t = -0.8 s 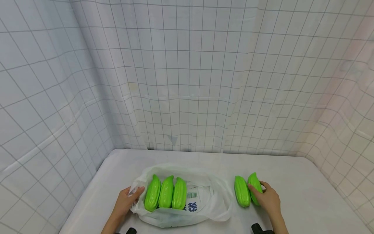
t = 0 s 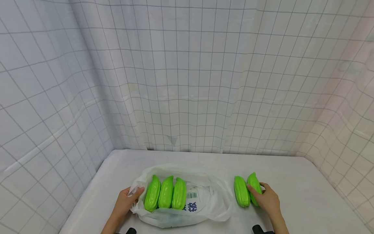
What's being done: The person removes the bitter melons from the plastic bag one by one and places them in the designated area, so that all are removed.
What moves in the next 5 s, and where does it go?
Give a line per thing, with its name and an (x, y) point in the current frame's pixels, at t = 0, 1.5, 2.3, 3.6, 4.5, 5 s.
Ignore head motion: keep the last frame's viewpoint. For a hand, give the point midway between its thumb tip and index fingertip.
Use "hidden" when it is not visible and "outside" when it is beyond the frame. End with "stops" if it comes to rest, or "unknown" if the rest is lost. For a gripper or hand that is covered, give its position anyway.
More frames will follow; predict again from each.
right hand: (248, 184) (251, 172) (227, 167) (194, 177) (181, 186) (177, 187)

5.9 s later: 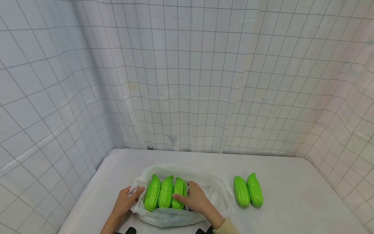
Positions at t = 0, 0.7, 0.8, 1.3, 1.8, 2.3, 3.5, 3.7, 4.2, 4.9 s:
green bitter melon: (179, 193) (179, 193) (179, 193) (179, 193) (180, 193) (180, 192) (181, 191) (182, 191) (185, 191) (187, 189)
right hand: (174, 189) (171, 191) (171, 191) (172, 191) (173, 191) (174, 189) (175, 186) (176, 186) (179, 185) (182, 184)

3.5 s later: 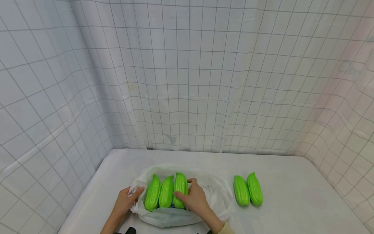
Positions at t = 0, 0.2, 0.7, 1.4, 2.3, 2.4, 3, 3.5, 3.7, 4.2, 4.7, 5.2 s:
green bitter melon: (181, 190) (182, 191) (185, 190) (187, 189) (197, 184) (199, 183) (210, 181) (216, 178) (218, 177) (228, 174) (236, 172) (244, 172)
right hand: (175, 186) (175, 186) (178, 185) (182, 184) (191, 180) (194, 179) (204, 177) (210, 175) (213, 174) (223, 171) (231, 169) (239, 170)

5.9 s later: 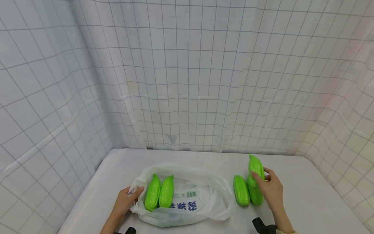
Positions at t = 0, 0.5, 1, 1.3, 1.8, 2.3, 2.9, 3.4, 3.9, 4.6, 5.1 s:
green bitter melon: (256, 172) (262, 175) (266, 179) (266, 181) (267, 183) (267, 185) (266, 187) stops
right hand: (252, 169) (258, 172) (261, 177) (262, 178) (263, 181) (262, 183) (262, 185) stops

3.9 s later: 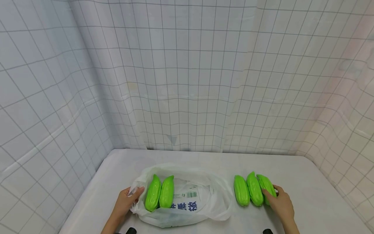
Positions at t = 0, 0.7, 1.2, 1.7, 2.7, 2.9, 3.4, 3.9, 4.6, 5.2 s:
right hand: (262, 187) (262, 187) (262, 187) (263, 186) (257, 174) (254, 173) (241, 172) (228, 173) (215, 173) (199, 174)

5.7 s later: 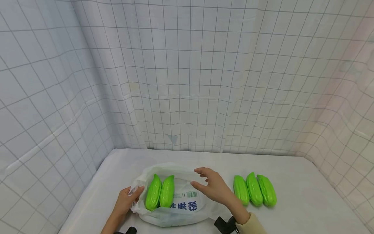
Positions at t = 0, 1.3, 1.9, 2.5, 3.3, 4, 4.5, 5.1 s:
right hand: (187, 176) (165, 183) (163, 184) (162, 184) (163, 183) (165, 183) (166, 182) (166, 179)

